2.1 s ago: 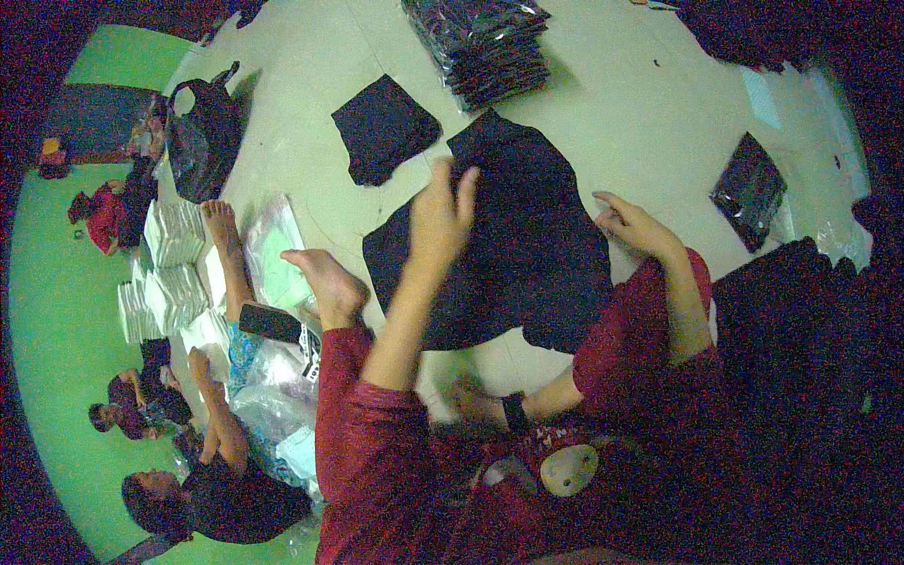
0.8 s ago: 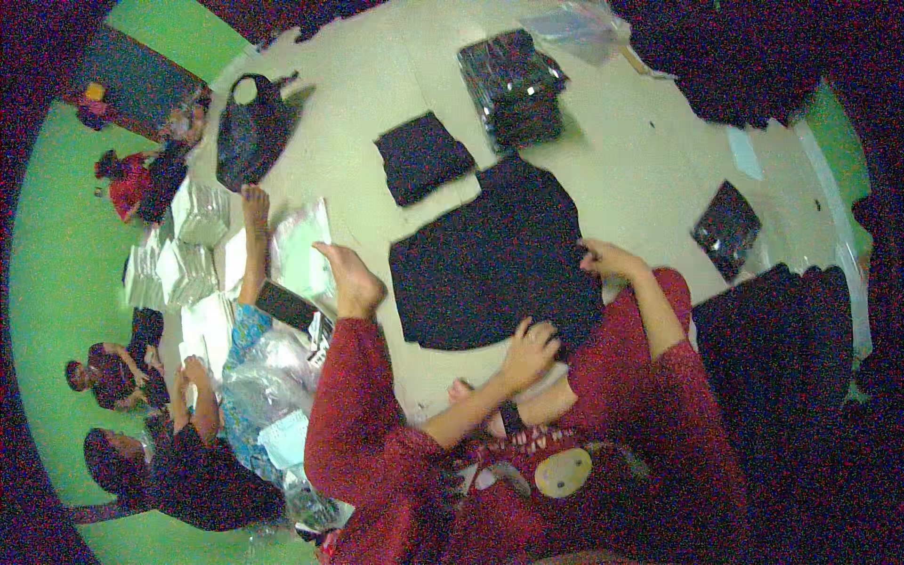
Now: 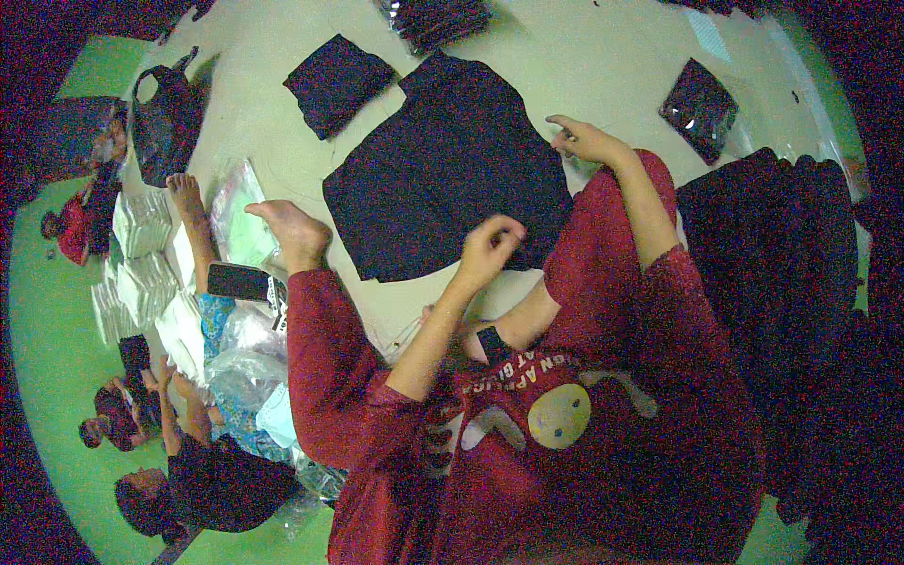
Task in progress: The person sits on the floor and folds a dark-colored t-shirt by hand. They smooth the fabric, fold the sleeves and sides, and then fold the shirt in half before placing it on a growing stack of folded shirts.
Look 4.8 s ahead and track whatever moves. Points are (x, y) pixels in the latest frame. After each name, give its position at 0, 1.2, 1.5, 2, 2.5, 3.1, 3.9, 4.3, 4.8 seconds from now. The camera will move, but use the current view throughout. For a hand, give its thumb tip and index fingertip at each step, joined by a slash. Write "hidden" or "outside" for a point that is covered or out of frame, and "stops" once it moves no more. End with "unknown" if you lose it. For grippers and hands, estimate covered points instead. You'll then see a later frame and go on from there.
dark t-shirt: (449, 177) (416, 196) (410, 195) (407, 195) (423, 187) (420, 176) (442, 142) (450, 146) (446, 149)
left hand: (524, 240)/(520, 235) (492, 249)/(487, 224) (387, 256)/(385, 245) (368, 274)/(367, 264) (355, 239)/(341, 238) (468, 163)/(454, 151) (419, 102)/(402, 100) (410, 89)/(394, 104) (419, 72)/(403, 70)
right hand: (554, 145)/(544, 122) (538, 224)/(510, 204) (558, 215)/(527, 198) (557, 181)/(521, 168) (495, 158)/(471, 123) (534, 163)/(506, 148) (528, 161)/(500, 148) stops

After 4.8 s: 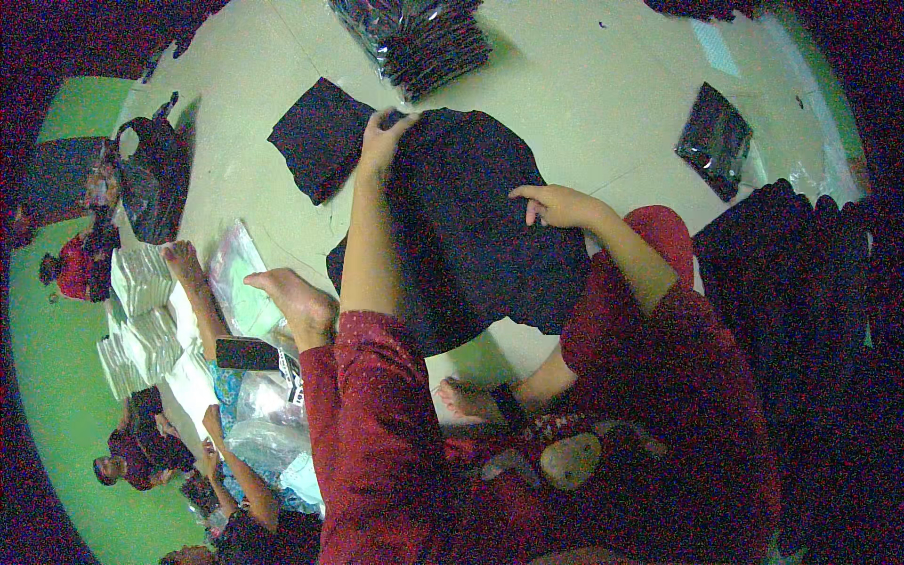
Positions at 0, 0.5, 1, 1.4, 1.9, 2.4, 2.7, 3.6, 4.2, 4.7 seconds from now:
dark t-shirt: (459, 233) (452, 242) (449, 243) (440, 251) (451, 255) (454, 241) (516, 222) (487, 226) (333, 142) (327, 141)
left hand: (417, 120)/(398, 116) (489, 227)/(498, 209) (369, 236)/(364, 219) (337, 285)/(325, 275) (358, 287)/(335, 277) (389, 245)/(358, 244) (508, 179)/(484, 175) (454, 209)/(426, 207) (304, 111)/(278, 102) (435, 191)/(414, 172)
right hand: (540, 216)/(510, 200) (534, 178)/(506, 150) (503, 177)/(468, 168) (530, 182)/(495, 165) (565, 229)/(534, 205) (563, 195)/(539, 167) (565, 176)/(547, 149) (559, 179)/(547, 152) (556, 213)/(543, 187) (553, 211)/(542, 185)

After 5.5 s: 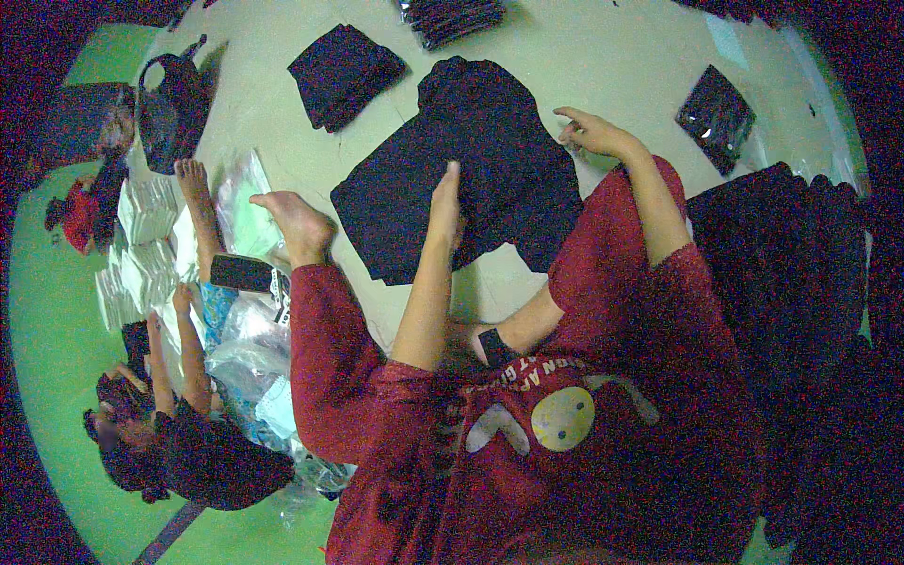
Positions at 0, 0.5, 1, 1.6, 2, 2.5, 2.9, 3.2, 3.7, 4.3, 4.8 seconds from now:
left hand: (462, 170)/(473, 174) (533, 236)/(535, 222) (516, 236)/(504, 215) (378, 288)/(380, 271) (366, 251)/(360, 247) (468, 210)/(470, 195) (437, 103)/(422, 103) (422, 79)/(419, 85) (488, 168)/(501, 140) (398, 169)/(395, 152) (351, 237)/(345, 217)
right hand: (564, 137)/(552, 114) (527, 230)/(509, 198) (536, 222)/(509, 200) (560, 221)/(532, 204) (521, 130)/(491, 109) (529, 176)/(504, 157) (531, 178)/(512, 165) (530, 177)/(510, 165) (560, 95)/(534, 72) (512, 124)/(484, 118) (535, 144)/(507, 131)

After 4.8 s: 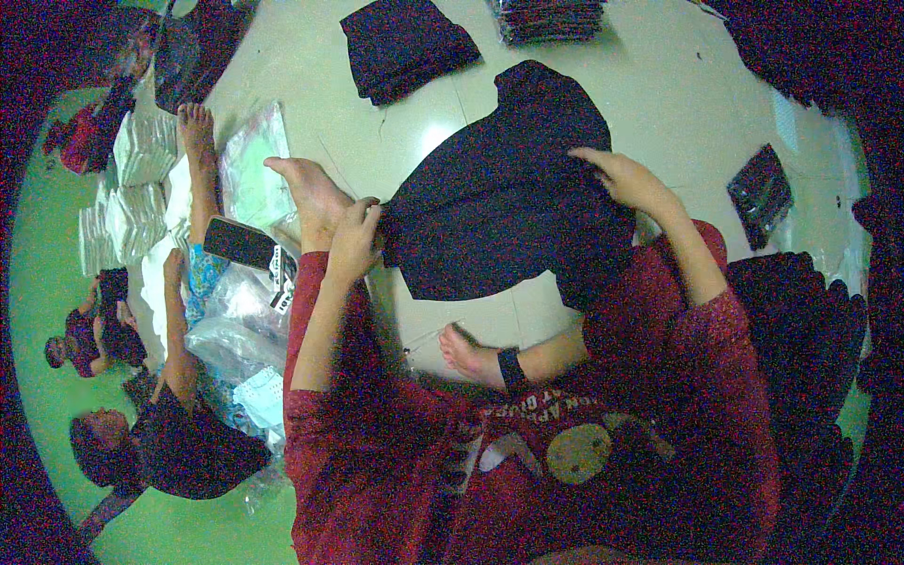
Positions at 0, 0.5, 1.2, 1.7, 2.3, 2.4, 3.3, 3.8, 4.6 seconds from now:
dark t-shirt: (508, 201) (509, 200) (530, 190) (527, 187) (557, 198) (551, 179) stops
left hand: (375, 227)/(372, 204) (382, 223)/(371, 221) (581, 147)/(566, 147) (466, 203)/(473, 202) (608, 106)/(598, 113) (614, 100)/(601, 105) (623, 90)/(613, 99) (628, 18)/(617, 27) outside
right hand: (597, 176)/(572, 154) (615, 197)/(595, 167) (629, 165)/(623, 134) (628, 163)/(617, 136) (620, 158)/(606, 125) (614, 158)/(597, 127) (578, 237)/(550, 161) (570, 234)/(561, 148) (558, 221)/(561, 140)

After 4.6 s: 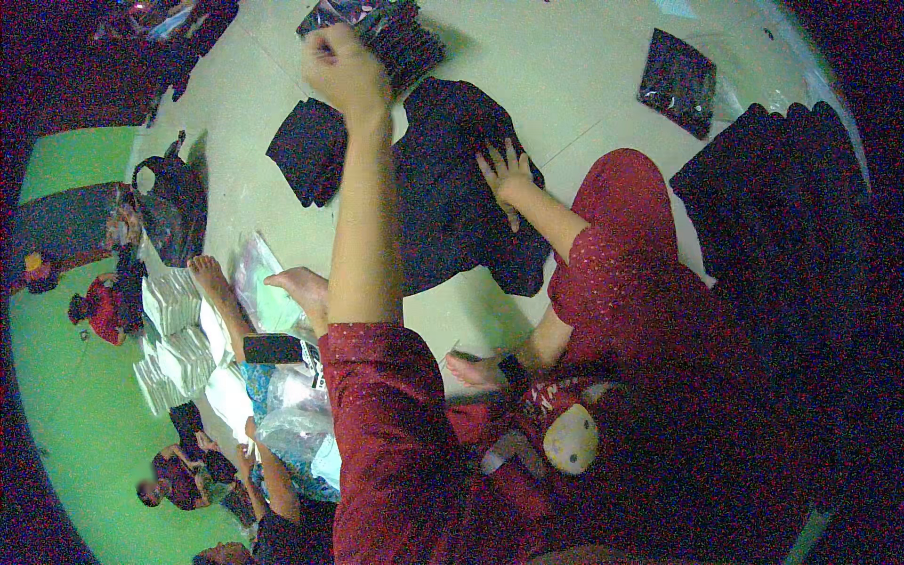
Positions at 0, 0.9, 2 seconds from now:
left hand: (335, 28)/(349, 42) (285, 368)/(277, 353) (467, 129)/(461, 117)
right hand: (514, 219)/(478, 151) (513, 227)/(478, 152) (554, 160)/(540, 121)

